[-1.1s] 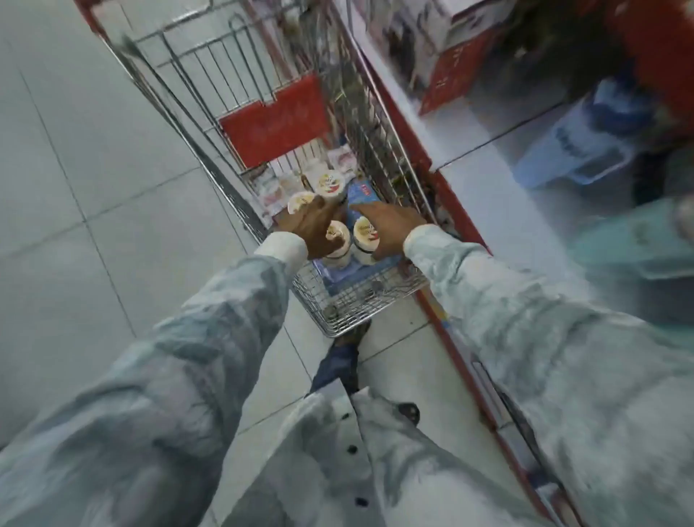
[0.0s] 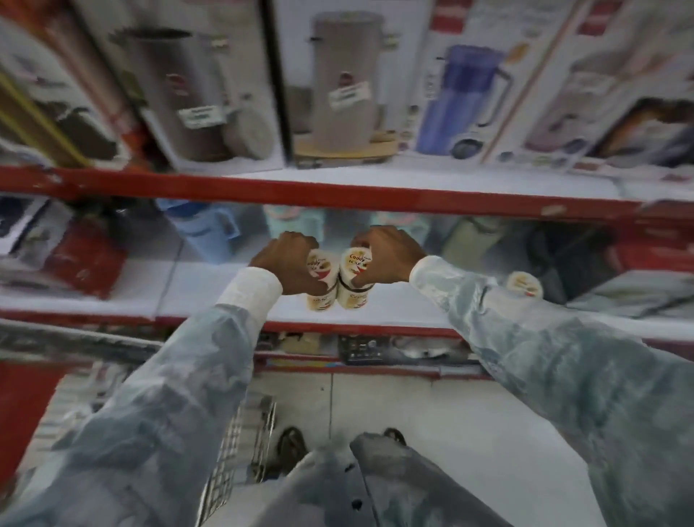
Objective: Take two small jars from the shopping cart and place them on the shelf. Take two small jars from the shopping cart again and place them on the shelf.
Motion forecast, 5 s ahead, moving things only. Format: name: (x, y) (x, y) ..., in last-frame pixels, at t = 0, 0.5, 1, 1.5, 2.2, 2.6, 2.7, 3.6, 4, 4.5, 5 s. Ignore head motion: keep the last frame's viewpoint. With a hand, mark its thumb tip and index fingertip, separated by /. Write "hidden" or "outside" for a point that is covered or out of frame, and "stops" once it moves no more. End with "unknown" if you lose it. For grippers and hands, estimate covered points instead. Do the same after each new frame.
small cream jar with printed lid: (321, 278) (446, 284) (435, 285) (419, 278) (419, 278) (419, 278) (419, 278) (419, 278) (419, 278) (419, 278) (428, 283)
small cream jar with printed lid: (354, 276) (473, 289) (462, 287) (455, 281) stops
small cream jar with printed lid: (93, 454) (93, 454) (93, 454) (93, 454) (108, 455) (94, 405) (103, 369) (333, 274) (310, 281) stops
small cream jar with printed lid: (102, 413) (102, 413) (102, 413) (102, 413) (107, 427) (116, 365) (136, 332) (367, 279) (349, 285) (352, 284) (352, 278)
left hand: (336, 293)/(321, 266) (445, 300)/(432, 259) (430, 302)/(422, 260) (267, 333)/(261, 316) (73, 480)/(58, 447) (76, 410)/(59, 382) (86, 373)/(74, 342) (338, 287)/(333, 251) (317, 291)/(308, 256) (316, 295)/(310, 251) (422, 294)/(436, 261)
right hand: (358, 287)/(362, 254) (465, 300)/(465, 266) (453, 301)/(455, 261) (273, 324)/(271, 310) (86, 434)/(56, 433) (96, 374)/(49, 337) (111, 344)/(64, 295) (370, 292)/(369, 250) (355, 300)/(348, 261) (363, 303)/(357, 253) (457, 302)/(449, 262)

